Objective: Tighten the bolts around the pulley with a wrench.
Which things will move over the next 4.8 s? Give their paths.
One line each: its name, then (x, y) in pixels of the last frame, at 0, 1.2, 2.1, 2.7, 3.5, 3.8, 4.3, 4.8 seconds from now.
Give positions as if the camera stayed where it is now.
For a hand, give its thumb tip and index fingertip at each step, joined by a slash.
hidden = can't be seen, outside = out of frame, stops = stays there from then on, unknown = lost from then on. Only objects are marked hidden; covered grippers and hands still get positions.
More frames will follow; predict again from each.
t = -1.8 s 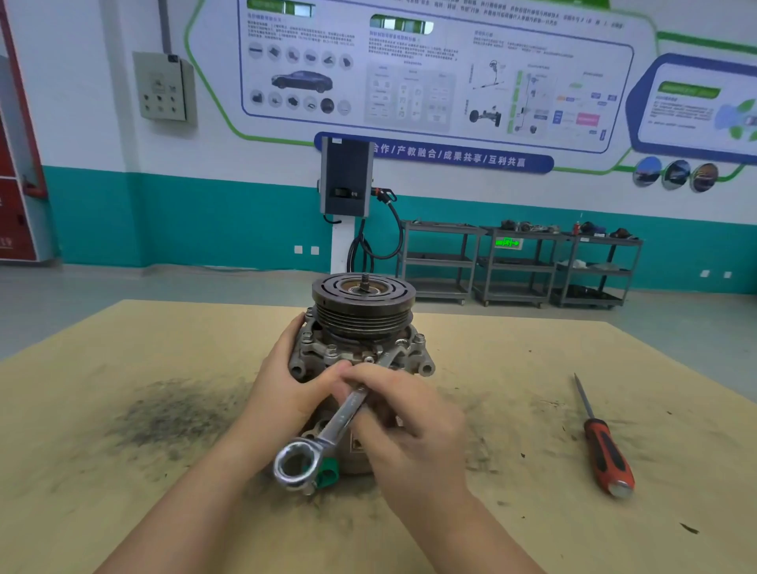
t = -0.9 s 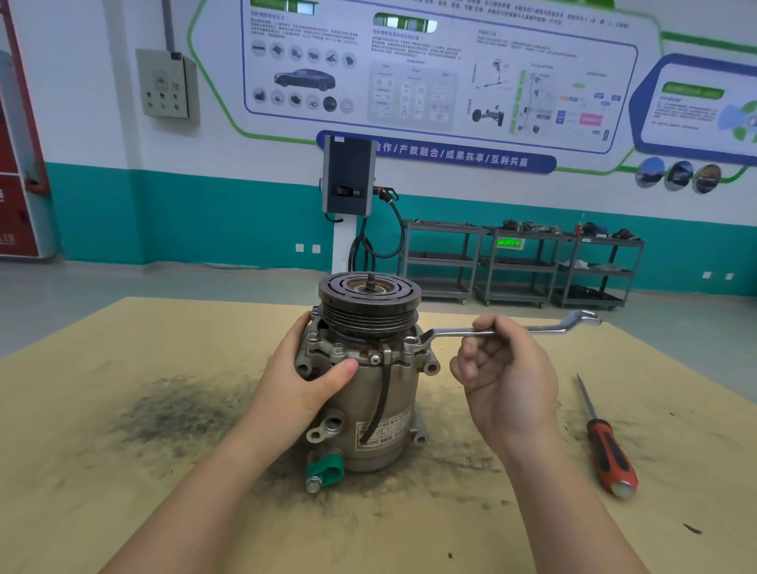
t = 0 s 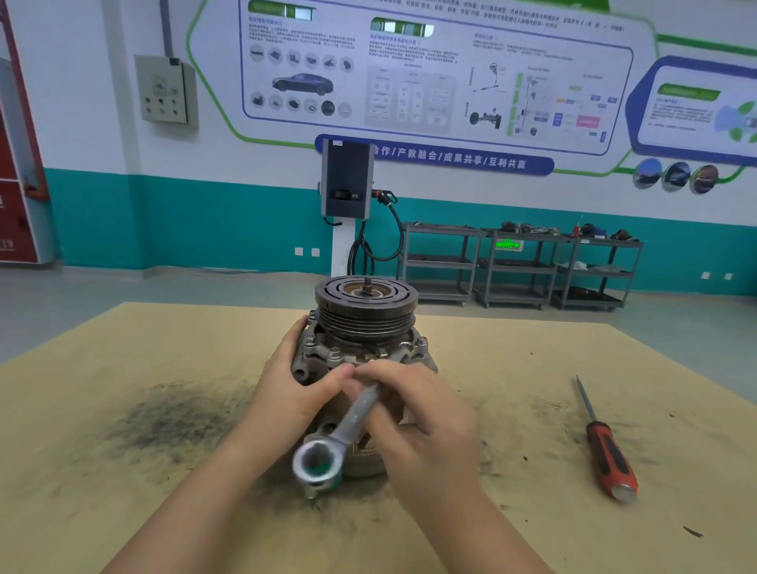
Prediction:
silver offset ring wrench: (357, 413) (511, 333) (430, 433) (504, 315) (479, 340) (515, 399) (468, 335) (495, 340)
right hand: (354, 383)/(357, 369) (480, 325)/(466, 341) (396, 387)/(395, 383) (458, 299)/(435, 314) (469, 324)/(466, 334) (476, 352)/(468, 387) (422, 324)/(408, 336) (477, 331)/(470, 334)

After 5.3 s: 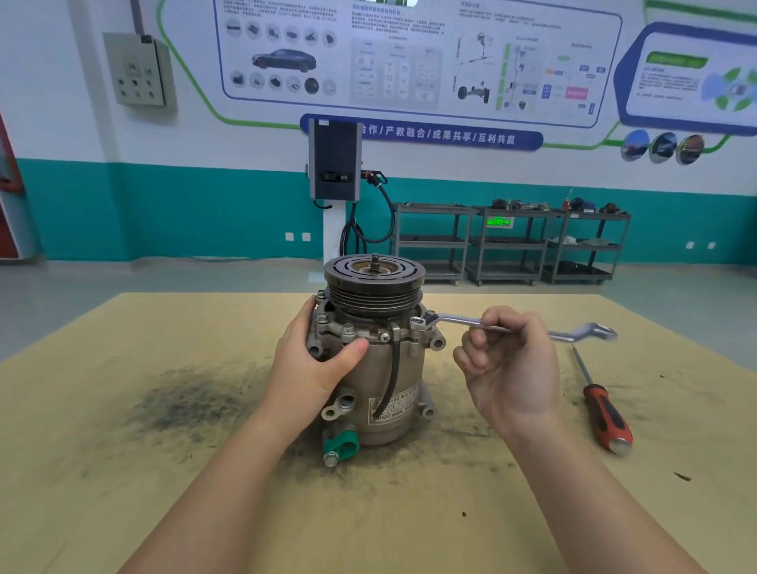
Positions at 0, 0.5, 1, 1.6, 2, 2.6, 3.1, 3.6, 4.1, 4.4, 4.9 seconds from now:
silver offset ring wrench: (513, 330) (381, 375) (511, 304) (462, 388) (517, 310) (477, 292) (416, 380) (502, 302) (468, 302) (474, 297) (419, 388)
left hand: (371, 338)/(337, 294) (371, 343)/(348, 292) (368, 343)/(339, 295) (376, 356)/(328, 294) (373, 356)/(326, 294) (332, 328)/(317, 290) (395, 351)/(299, 285) (390, 347)/(306, 285) (389, 349)/(308, 286) (386, 345)/(309, 285) (394, 355)/(309, 287)
right hand: (489, 317)/(486, 325) (366, 338)/(376, 344) (493, 285)/(477, 303) (429, 348)/(404, 355) (473, 284)/(443, 308) (461, 282)/(459, 292) (388, 355)/(387, 349) (494, 288)/(471, 301) (462, 293)/(454, 296) (464, 286)/(455, 293) (390, 353)/(395, 361)

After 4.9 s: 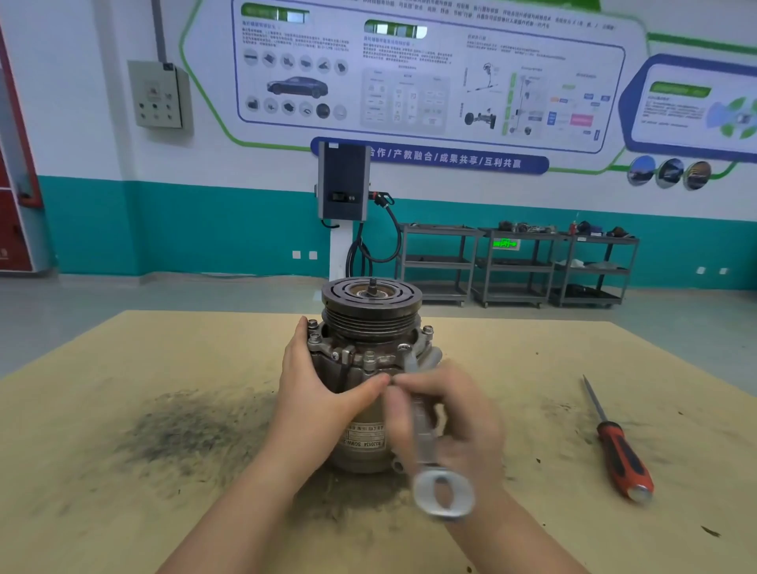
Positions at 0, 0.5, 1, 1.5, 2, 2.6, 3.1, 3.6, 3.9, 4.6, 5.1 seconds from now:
silver offset ring wrench: (422, 428) (511, 338) (476, 330) (501, 402) (560, 367) (516, 338) (498, 332) (447, 439) (484, 404) (502, 339) (492, 352)
left hand: (397, 388)/(311, 312) (393, 375)/(310, 310) (394, 380)/(312, 307) (393, 381)/(311, 309) (365, 386)/(339, 317) (332, 367)/(300, 312) (362, 371)/(342, 318) (362, 369)/(324, 312) (360, 366)/(323, 312) (358, 361)/(329, 314) (360, 361)/(329, 315)
right hand: (392, 388)/(396, 398) (507, 320)/(472, 333) (472, 318)/(464, 327) (442, 357)/(440, 379) (506, 329)/(488, 348) (499, 325)/(495, 341) (481, 319)/(479, 337) (409, 379)/(402, 394) (433, 358)/(412, 359) (481, 331)/(473, 338) (471, 345)/(471, 350)

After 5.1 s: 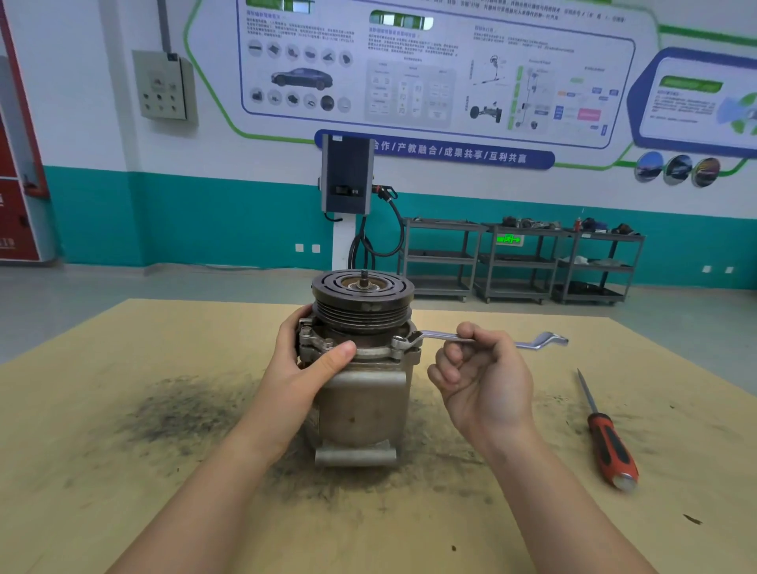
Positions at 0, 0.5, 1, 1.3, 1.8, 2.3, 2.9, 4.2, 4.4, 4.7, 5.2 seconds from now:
silver offset ring wrench: (481, 341) (502, 368) (504, 364) (494, 334) (507, 366) (524, 336) (507, 350) (489, 390) (500, 381) (498, 337) (488, 338)
left hand: (352, 347)/(323, 303) (350, 350)/(325, 304) (351, 350)/(325, 306) (349, 349)/(326, 305) (349, 350)/(325, 310) (343, 355)/(347, 313) (386, 372)/(329, 294) (391, 389)/(310, 310) (387, 393)/(315, 314) (375, 375)/(322, 317) (395, 390)/(310, 312)
right hand: (461, 334)/(460, 339) (475, 349)/(455, 360) (454, 328)/(424, 337) (478, 317)/(456, 328) (474, 338)/(444, 351) (503, 318)/(494, 332) (483, 334)/(466, 349) (436, 349)/(411, 352) (450, 335)/(417, 339) (494, 314)/(454, 330) (475, 309)/(436, 336)

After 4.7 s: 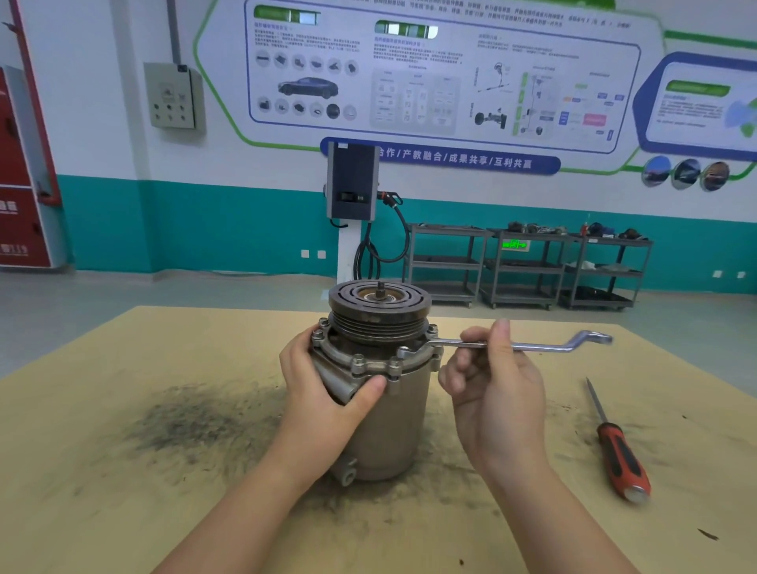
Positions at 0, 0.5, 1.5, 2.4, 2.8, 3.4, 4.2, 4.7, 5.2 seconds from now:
silver offset ring wrench: (505, 347) (495, 348) (524, 334) (526, 338) (495, 336) (511, 394) (510, 375) (503, 345) (498, 339)
left hand: (381, 385)/(328, 326) (402, 400)/(317, 321) (364, 359)/(319, 314) (360, 355)/(341, 316) (356, 348)/(335, 324) (353, 354)/(334, 322) (426, 369)/(309, 321) (391, 373)/(338, 308) (413, 402)/(347, 322)
right hand: (501, 324)/(460, 339) (481, 319)/(442, 345) (511, 313)/(483, 327) (493, 326)/(473, 330) (472, 327)/(457, 329) (457, 333)/(440, 352) (454, 338)/(428, 358) (480, 321)/(463, 340) (462, 317)/(451, 340)

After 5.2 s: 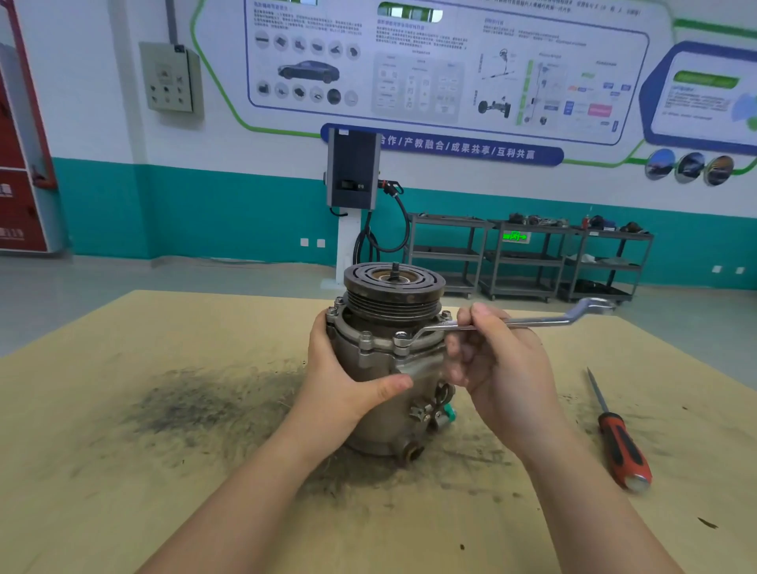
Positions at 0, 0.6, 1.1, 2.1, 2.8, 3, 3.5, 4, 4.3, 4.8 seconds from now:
silver offset ring wrench: (504, 324) (535, 338) (509, 334) (478, 324) (517, 325) (532, 357) (539, 353) (516, 327) (457, 409) (524, 336)
left hand: (416, 388)/(348, 306) (434, 389)/(326, 303) (420, 378)/(337, 300) (408, 351)/(405, 356) (408, 359)/(339, 298) (401, 365)/(331, 297) stops
right hand: (468, 302)/(456, 325) (492, 304)/(479, 327) (506, 308)/(483, 329) (475, 303)/(454, 327) (522, 308)/(482, 322) (512, 323)/(480, 339) (489, 319)/(462, 336) (516, 302)/(478, 322) (415, 365)/(411, 362) (519, 312)/(489, 325)

